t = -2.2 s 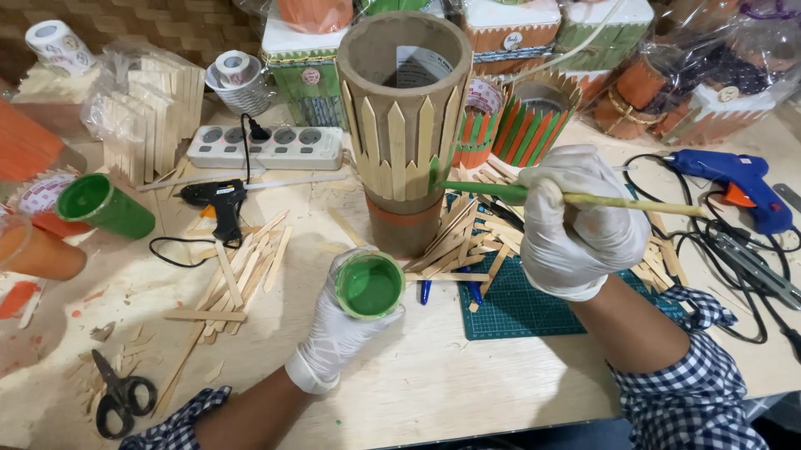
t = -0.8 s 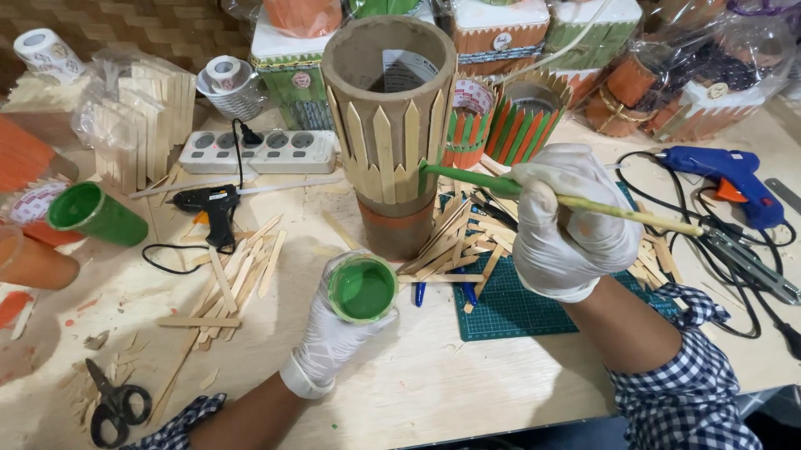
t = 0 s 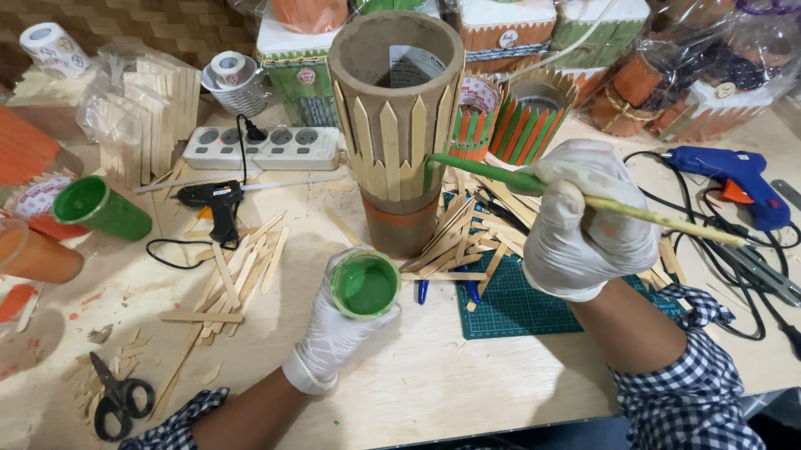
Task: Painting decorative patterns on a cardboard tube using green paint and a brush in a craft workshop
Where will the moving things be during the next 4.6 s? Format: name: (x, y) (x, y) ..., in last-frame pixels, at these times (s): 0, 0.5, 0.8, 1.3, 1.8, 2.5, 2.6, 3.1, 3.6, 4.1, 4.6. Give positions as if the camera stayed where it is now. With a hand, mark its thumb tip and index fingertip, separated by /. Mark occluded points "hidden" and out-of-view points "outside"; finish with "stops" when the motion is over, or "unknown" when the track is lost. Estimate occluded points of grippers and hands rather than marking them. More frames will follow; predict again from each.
green paintbrush: (586, 200) (577, 208) (591, 212) (591, 217) (585, 222) (670, 113) (613, 150) (501, 210) (523, 183) (564, 181) (422, 282)
small cup of green paint: (365, 286) (364, 287) (365, 287) (364, 286) (365, 286) (350, 276) (350, 274) (362, 256) (374, 275) (363, 272) (372, 292)
left hand: (402, 309)/(365, 250) (401, 310)/(367, 252) (400, 311)/(367, 252) (401, 311)/(366, 252) (400, 311)/(367, 251) (387, 295)/(362, 224) (384, 304)/(351, 215) (391, 287)/(362, 213) (405, 306)/(358, 207) (398, 295)/(355, 233) (408, 307)/(376, 261)
right hand: (563, 185)/(597, 180) (554, 196)/(594, 204) (571, 196)/(618, 209) (570, 203)/(594, 197) (562, 209)/(590, 204) (641, 99)/(630, 117) (599, 116)/(592, 131) (496, 171)/(486, 195) (530, 156)/(511, 170) (560, 189)/(536, 176) (420, 284)/(390, 289)

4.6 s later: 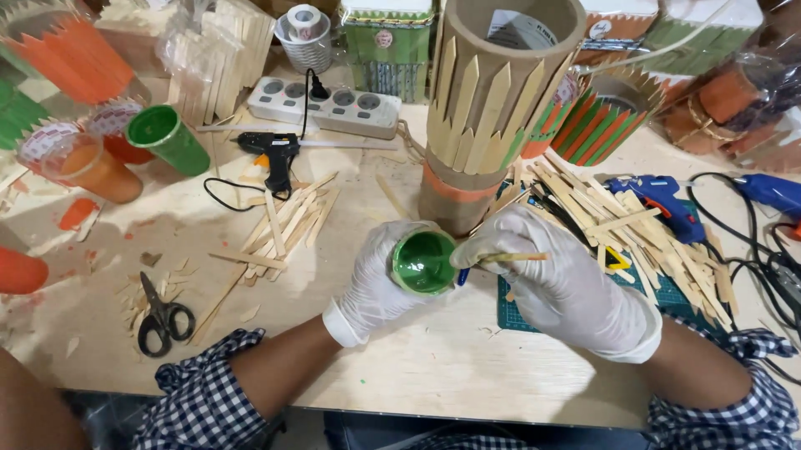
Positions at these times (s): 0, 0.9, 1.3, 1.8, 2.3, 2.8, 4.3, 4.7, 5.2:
green paintbrush: (494, 257) (515, 232) (639, 169) (701, 119) (697, 116) (679, 122) (687, 134) (718, 141) (707, 138)
right hand: (495, 259)/(458, 259) (513, 237)/(484, 234) (646, 172)/(625, 171) (693, 115)/(668, 115) (690, 115)/(665, 109) (669, 117)/(649, 118) (674, 133)/(660, 123) (710, 140)/(696, 129) (694, 135)/(684, 124)

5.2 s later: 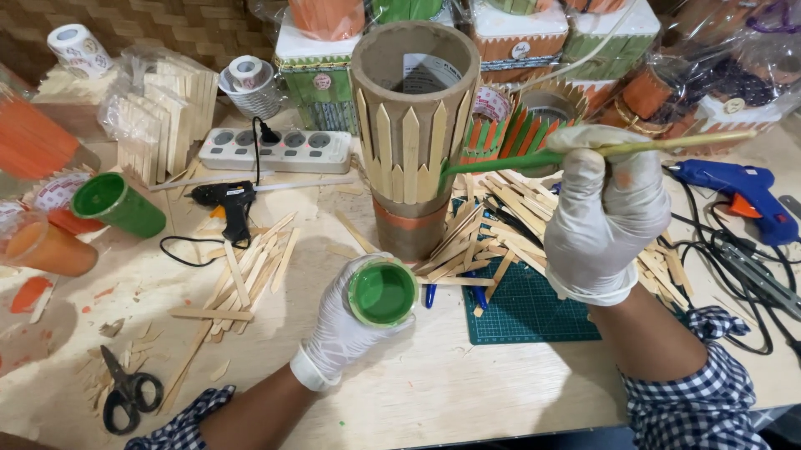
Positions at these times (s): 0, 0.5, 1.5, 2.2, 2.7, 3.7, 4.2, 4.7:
green paintbrush: (598, 151) (585, 154) (550, 165) (580, 170) (557, 168) (582, 177) (583, 178) (585, 218)
small cup of green paint: (380, 294) (380, 294) (380, 293) (380, 293) (380, 293) (379, 292) (378, 290) (353, 256)
left hand: (416, 317)/(390, 259) (415, 317)/(389, 260) (413, 317)/(386, 259) (414, 317)/(386, 260) (413, 320)/(388, 260) (414, 315)/(388, 258) (414, 315)/(386, 257) (387, 273)/(350, 229)
right hand: (585, 150)/(579, 140) (576, 153)/(561, 147) (536, 160)/(521, 162) (565, 168)/(555, 162) (542, 162)/(534, 167) (562, 171)/(553, 163) (566, 174)/(561, 172) (606, 222)/(598, 202)

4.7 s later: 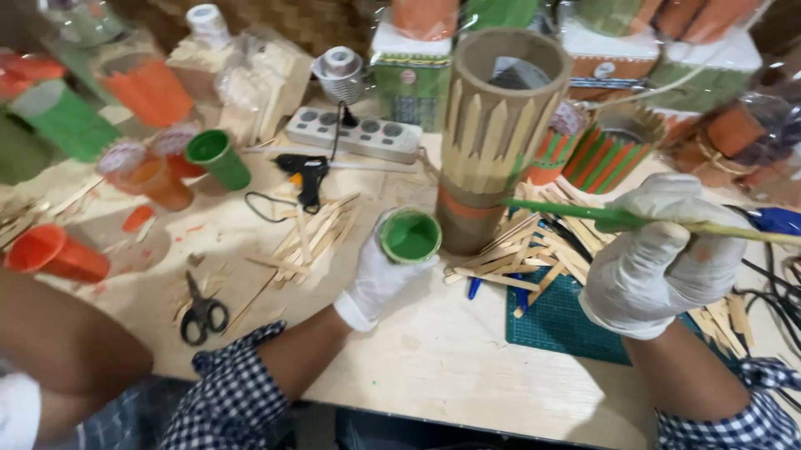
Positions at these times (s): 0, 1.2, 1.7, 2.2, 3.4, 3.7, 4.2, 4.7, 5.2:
green paintbrush: (651, 224) (692, 266) (708, 277) (640, 202) (785, 299) (611, 268) (528, 257) (504, 259) (540, 231)
small cup of green paint: (409, 238) (451, 314) (475, 303) stops
tall cardboard tube with wooden sticks: (491, 144) (491, 144) (491, 144) (491, 144) (475, 148) (472, 158) (469, 167) stops
left hand: (438, 259)/(411, 213) (487, 344)/(456, 284) (502, 335)/(472, 274) (446, 246)/(414, 156) (478, 240)/(450, 171) (478, 240)/(450, 176) (476, 237)/(449, 176) (487, 255)/(456, 177) (483, 246)/(449, 176)
right hand: (673, 228)/(666, 213) (716, 272)/(684, 249) (719, 279)/(697, 259) (651, 214)/(637, 199) outside (598, 280)/(603, 260) (516, 268)/(514, 258) (485, 260)/(486, 258) (525, 228)/(525, 235)

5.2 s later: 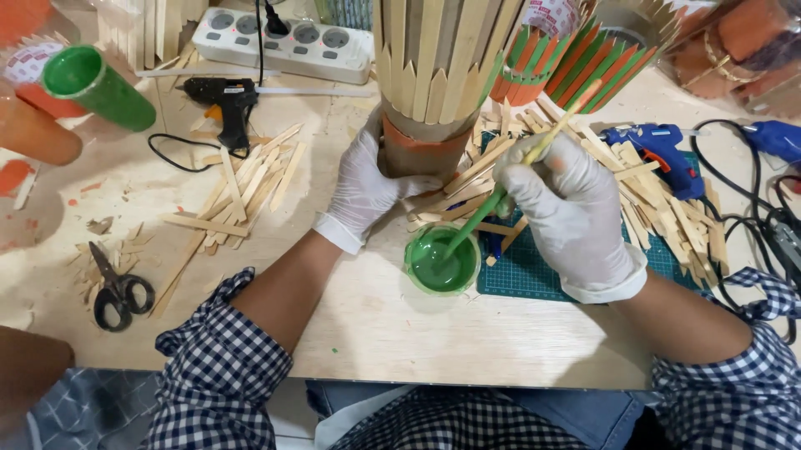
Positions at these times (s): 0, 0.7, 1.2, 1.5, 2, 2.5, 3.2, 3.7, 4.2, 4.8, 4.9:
green paintbrush: (519, 169) (685, 108) (713, 126) (699, 120) (686, 114) (657, 126) (651, 136) (664, 133) (654, 135) (671, 126) (677, 126)
tall cardboard tube with wooden sticks: (436, 87) (437, 50) (445, 40) stops
right hand: (501, 166)/(500, 174) (688, 87)/(668, 105) (688, 106)/(740, 90) (667, 101)/(683, 109) (651, 99)/(679, 96) (612, 107)/(659, 106) (616, 115)/(652, 119) (634, 114)/(679, 99) (647, 119)/(686, 113) (665, 111)/(703, 100) (665, 105)/(702, 94)

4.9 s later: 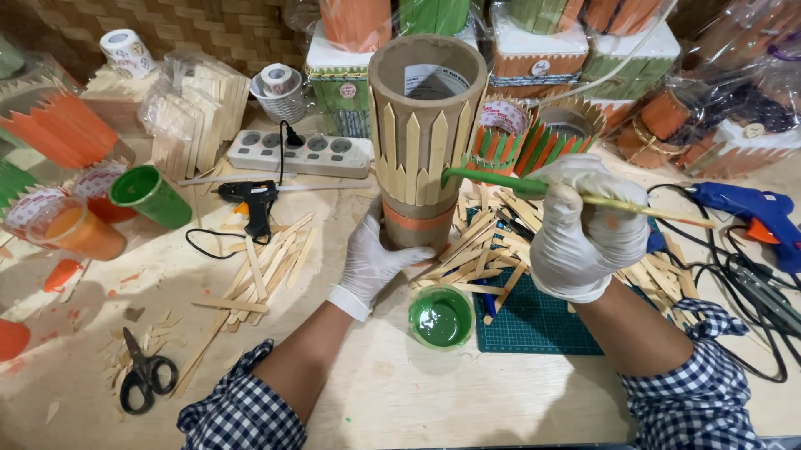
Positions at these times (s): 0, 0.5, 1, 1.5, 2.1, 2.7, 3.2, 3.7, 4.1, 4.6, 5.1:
green paintbrush: (582, 199) (581, 199) (589, 203) (591, 208) (592, 212) (584, 207) (588, 208) (595, 209) (562, 217) (561, 219) (553, 223)
right hand: (572, 186)/(590, 178) (562, 174)/(603, 174) (574, 189)/(586, 186) (582, 193)/(621, 187) (582, 200)/(641, 207) (569, 195)/(596, 186) (572, 196)/(628, 200) (583, 196)/(605, 185) (527, 198)/(521, 203) (524, 194)/(521, 197) (516, 198)/(519, 204)

